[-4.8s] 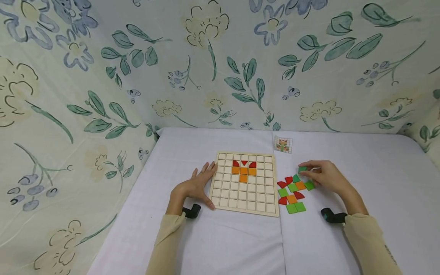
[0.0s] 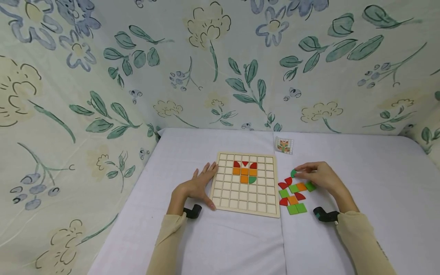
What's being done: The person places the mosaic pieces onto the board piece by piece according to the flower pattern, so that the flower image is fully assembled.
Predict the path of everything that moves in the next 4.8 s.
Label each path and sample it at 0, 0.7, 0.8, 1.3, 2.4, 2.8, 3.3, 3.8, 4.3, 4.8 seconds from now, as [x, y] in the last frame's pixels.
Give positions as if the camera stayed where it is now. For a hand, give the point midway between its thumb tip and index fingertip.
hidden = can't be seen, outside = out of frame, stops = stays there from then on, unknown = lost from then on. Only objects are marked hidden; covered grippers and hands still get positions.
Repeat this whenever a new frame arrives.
teal quarter-circle tile: [294, 173] [293, 172] [292, 172] [291, 171] [278, 171] [254, 174] [238, 178] stops
right hand: [300, 173] [297, 173] [297, 173] [298, 174] [283, 172] [259, 176] [243, 180] stops

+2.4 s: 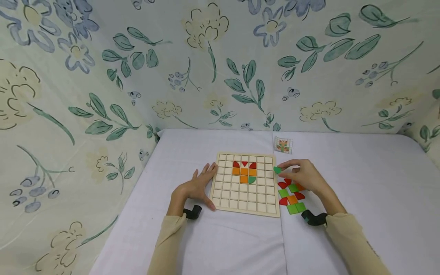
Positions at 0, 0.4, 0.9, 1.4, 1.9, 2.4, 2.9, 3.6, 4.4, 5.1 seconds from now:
teal quarter-circle tile: [277, 170] [253, 174] [238, 179] stops
right hand: [282, 172] [259, 176] [242, 180] [241, 181] [241, 180] [243, 179] [273, 172] [301, 182] [297, 188] [300, 180]

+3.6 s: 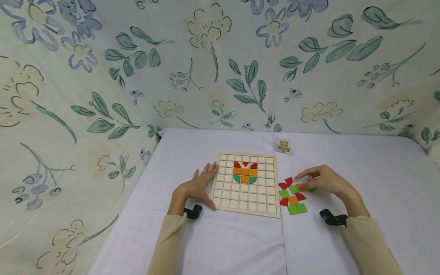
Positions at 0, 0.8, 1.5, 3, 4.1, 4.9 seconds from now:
green square tile: [294, 189] [294, 188] [295, 184] [296, 177] [254, 182] [246, 188]
right hand: [302, 183] [298, 189] [301, 181] [301, 177] [258, 185] [250, 189]

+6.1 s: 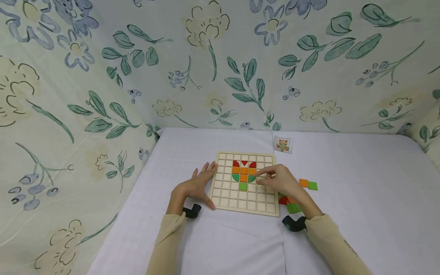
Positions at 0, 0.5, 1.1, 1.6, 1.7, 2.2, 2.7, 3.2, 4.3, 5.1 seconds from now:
green square tile: [301, 207] [301, 207] [301, 207] [300, 207] [297, 205] [293, 200] [294, 192] [290, 190] [245, 194] [243, 195]
orange square tile: [292, 199] [292, 199] [292, 199] [292, 199] [289, 198] [286, 194] stops
right hand: [260, 181] [286, 179] [304, 201] [306, 207] [305, 206] [300, 201] [299, 194] [295, 191] [250, 196] [249, 196]

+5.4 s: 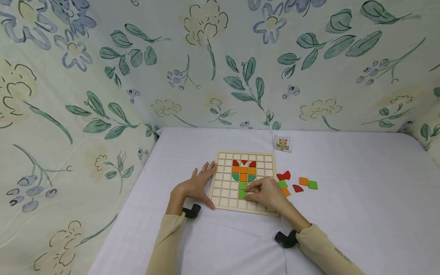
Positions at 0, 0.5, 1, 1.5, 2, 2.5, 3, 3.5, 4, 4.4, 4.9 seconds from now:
red quarter-circle tile: [298, 189] [298, 189] [298, 189] [298, 189] [297, 188] [295, 185] [294, 183] [293, 181] [292, 178] [292, 176] [275, 176]
right hand: [248, 196] [257, 188] [290, 175] [298, 185] [300, 189] [297, 186] [297, 185] [297, 183] [297, 181] [296, 179] [280, 178]

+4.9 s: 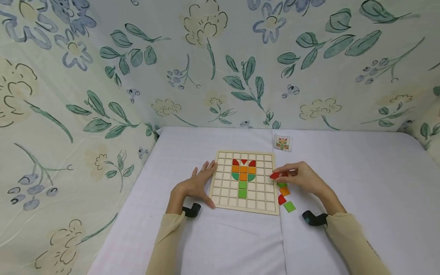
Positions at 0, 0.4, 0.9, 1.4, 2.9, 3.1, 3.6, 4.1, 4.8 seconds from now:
red quarter-circle tile: [274, 176] [258, 183] [254, 186] stops
green square tile: hidden [315, 185] [315, 185] [315, 185] [315, 185] [315, 185] [315, 185] [315, 185] [307, 180]
right hand: [279, 178] [262, 185] [259, 187] [258, 187] [292, 168] [296, 169] [305, 177] [318, 184] [311, 183]

